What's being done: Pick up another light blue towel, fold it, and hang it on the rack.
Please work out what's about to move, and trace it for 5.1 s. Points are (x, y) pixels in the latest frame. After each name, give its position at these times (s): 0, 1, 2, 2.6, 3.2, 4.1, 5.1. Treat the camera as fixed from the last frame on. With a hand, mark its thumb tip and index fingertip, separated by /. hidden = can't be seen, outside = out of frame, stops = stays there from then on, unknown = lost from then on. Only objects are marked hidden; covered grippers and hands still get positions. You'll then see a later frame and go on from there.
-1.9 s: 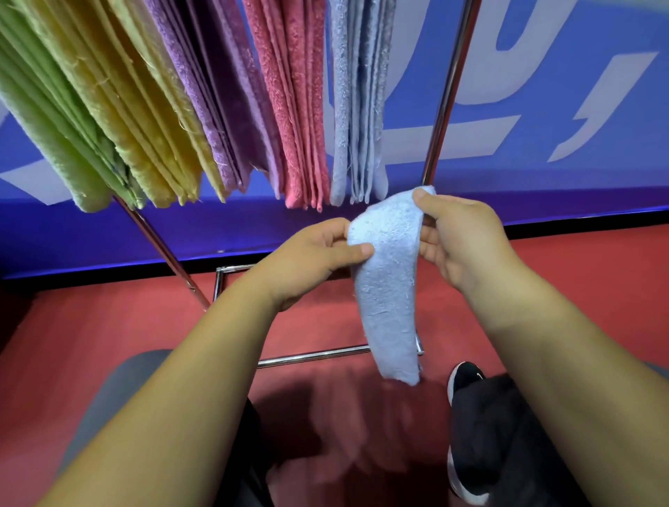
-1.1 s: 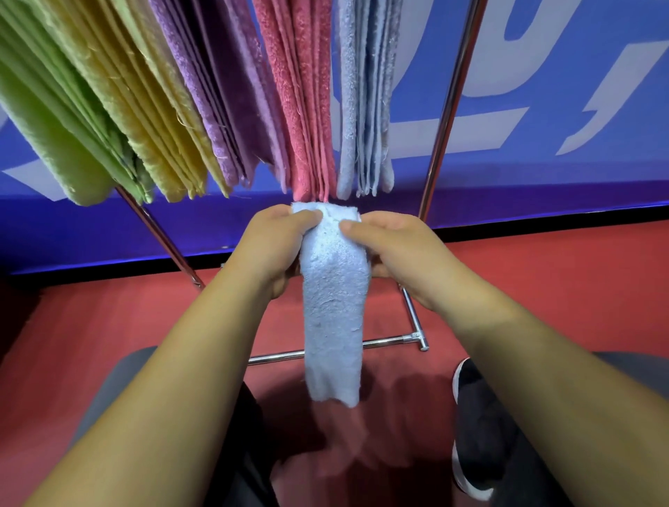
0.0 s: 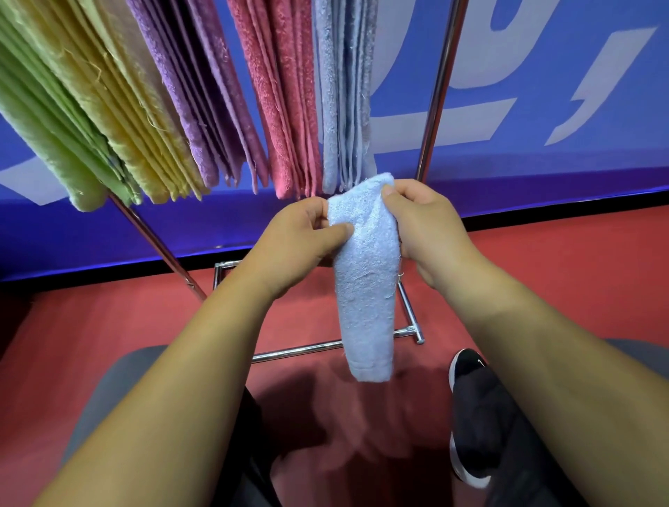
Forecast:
light blue towel: (366, 272) (362, 267) (341, 265) (352, 280) (360, 271) (373, 276) (383, 255)
left hand: (352, 229)/(343, 229) (341, 228)/(352, 211) (333, 211)/(337, 203) (329, 202)/(317, 214) (373, 252)/(370, 239) (380, 241)/(365, 217) (371, 263)/(355, 256)
right hand: (384, 190)/(373, 195) (368, 196)/(368, 200) (367, 196)/(368, 182) (359, 210)/(353, 194) (377, 203)/(367, 162) (425, 198)/(417, 195) (440, 208)/(422, 203)

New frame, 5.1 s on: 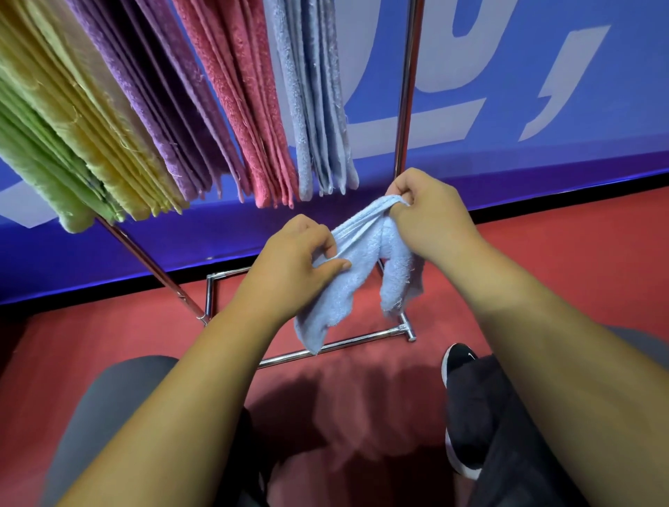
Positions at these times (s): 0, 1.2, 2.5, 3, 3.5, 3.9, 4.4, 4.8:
light blue towel: (358, 256) (373, 282) (506, 16) outside outside outside (375, 3) (367, 4)
left hand: (346, 264)/(330, 259) (294, 264)/(297, 260) outside outside outside outside (337, 48)/(334, 42) (343, 76)/(343, 70)
right hand: (408, 208)/(392, 204) (389, 244)/(385, 246) outside outside outside outside (400, 77)/(403, 86) (401, 87)/(403, 93)

